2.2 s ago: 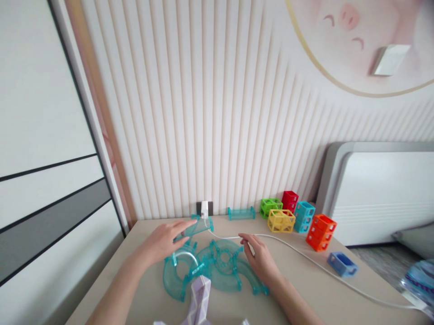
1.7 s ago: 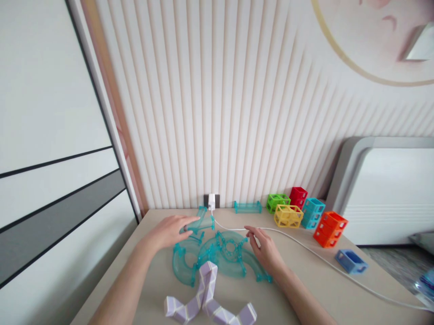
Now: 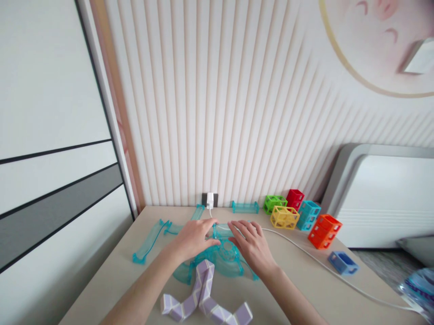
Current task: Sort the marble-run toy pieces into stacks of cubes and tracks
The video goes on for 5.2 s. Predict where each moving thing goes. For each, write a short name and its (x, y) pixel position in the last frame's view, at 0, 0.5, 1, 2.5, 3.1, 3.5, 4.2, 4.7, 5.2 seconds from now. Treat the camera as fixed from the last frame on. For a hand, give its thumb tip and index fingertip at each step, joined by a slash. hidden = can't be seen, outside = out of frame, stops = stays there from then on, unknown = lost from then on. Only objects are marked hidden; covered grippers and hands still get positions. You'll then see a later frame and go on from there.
straight teal track: (227, 231) (243, 203) (242, 204) (246, 205) stops
left hand: (218, 241)/(219, 224) (205, 215)/(207, 210) (200, 212)/(201, 217) (201, 218)/(200, 223) (191, 216)/(192, 220) (185, 228)/(193, 230) (186, 228)/(191, 229) (185, 225)/(188, 232) (184, 227)/(186, 231)
right hand: (232, 237)/(226, 225) (246, 206)/(241, 200) (248, 205)/(243, 201) unknown

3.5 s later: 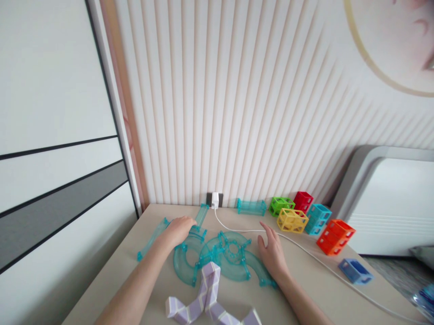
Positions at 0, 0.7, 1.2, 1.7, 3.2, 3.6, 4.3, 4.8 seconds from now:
straight teal track: (201, 215) (201, 215) (201, 215) (201, 215) (245, 246) (249, 234) (242, 231) (240, 231)
left hand: (189, 227)/(198, 230) (190, 228)/(196, 228) (190, 225)/(192, 232) (188, 226)/(191, 230) (224, 245)/(228, 250) (221, 234)/(229, 230) (219, 236)/(225, 223) (221, 233)/(225, 224)
right hand: (261, 234)/(259, 221) (259, 234)/(254, 224) (258, 234)/(252, 227) (257, 234)/(251, 229) (262, 229)/(253, 217) (262, 228)/(261, 217) (251, 234)/(253, 222) (250, 235)/(251, 222)

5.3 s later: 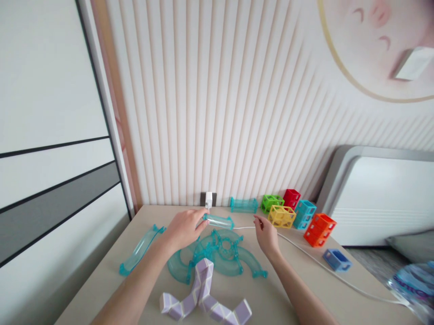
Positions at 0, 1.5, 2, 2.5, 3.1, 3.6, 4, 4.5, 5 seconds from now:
straight teal track: (218, 221) (210, 214) (210, 215) (210, 215) (217, 211) (230, 200) (241, 197) (243, 200) (244, 201)
left hand: (207, 220)/(209, 217) (201, 213)/(204, 209) (202, 215)/(205, 210) (203, 215)/(206, 210) (206, 216)/(210, 210) (221, 205)/(219, 200) (231, 200)/(231, 195) (231, 203)/(230, 196) (233, 204)/(232, 198)

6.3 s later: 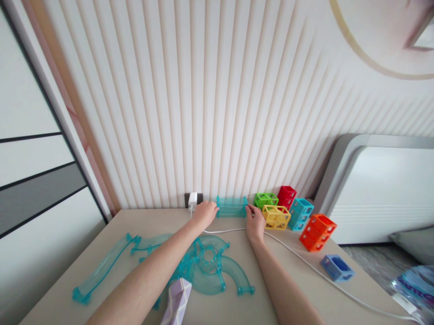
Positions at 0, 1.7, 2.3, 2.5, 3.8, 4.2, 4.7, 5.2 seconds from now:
wavy teal track: (104, 268) (104, 268) (104, 268) (104, 268) (104, 268) (104, 268) (112, 255) (104, 247)
right hand: (248, 205)/(246, 205) (243, 218)/(247, 214) (245, 219)/(247, 214) (241, 224)/(238, 219) (229, 264)/(224, 259) stops

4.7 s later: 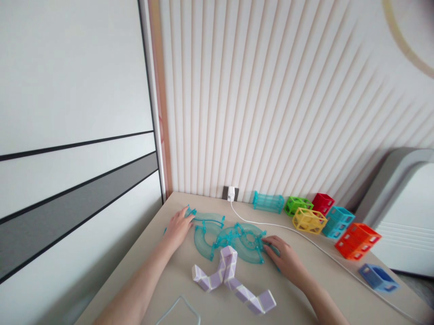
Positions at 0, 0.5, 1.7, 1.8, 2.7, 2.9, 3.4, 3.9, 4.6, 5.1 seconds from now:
wavy teal track: (178, 219) (178, 211) (236, 190) (237, 192) (245, 195) (248, 195) (237, 183) (254, 182) (254, 184) (252, 191)
wavy teal track: (208, 218) (208, 218) (256, 194) (256, 196) (251, 201) (252, 200) (235, 181) (251, 179) (251, 178) (249, 185)
left hand: (189, 221)/(194, 218) (183, 211)/(187, 210) (236, 183)/(229, 167) (238, 185)/(230, 170) (247, 192)/(241, 176) (251, 195)/(241, 176) (231, 178)/(219, 166) (229, 177)/(227, 169) (231, 177)/(233, 181) (233, 188)/(230, 197)
right hand: (264, 245)/(260, 242) (264, 245)/(260, 242) (256, 188)/(252, 181) (259, 188)/(255, 181) (256, 192)/(253, 185) (258, 192)/(255, 184) (250, 197)/(250, 183) (281, 185)/(280, 177) (282, 189)/(275, 181) (276, 188)/(276, 179)

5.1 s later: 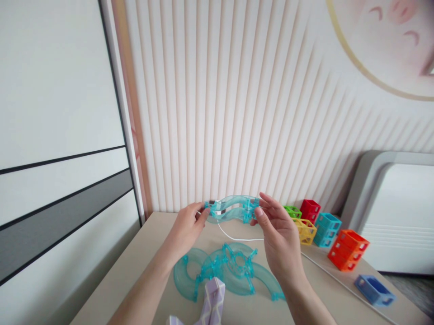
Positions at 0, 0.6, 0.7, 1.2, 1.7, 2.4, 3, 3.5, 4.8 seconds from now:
wavy teal track: (231, 214) (228, 213) (228, 212) (232, 209) (233, 205) (230, 206) (226, 219) (232, 223) (254, 232)
wavy teal track: (232, 201) (232, 201) (232, 201) (233, 196) (235, 194) (232, 196) (226, 215) (232, 217) (254, 227)
left hand: (213, 208)/(211, 219) (208, 204)/(210, 204) (207, 203)/(209, 203) (208, 202)/(208, 201) (212, 204)/(210, 203) (209, 205)/(209, 202) (219, 216)/(220, 214) (222, 221)/(225, 213) (225, 223)/(226, 222)
right hand: (258, 207)/(258, 195) (255, 212)/(249, 205) (255, 212)/(250, 205) (264, 204)/(262, 194) (262, 201)/(260, 190) (255, 201)/(255, 190) (231, 224)/(226, 214) (241, 219)/(238, 221) (261, 229)/(256, 230)

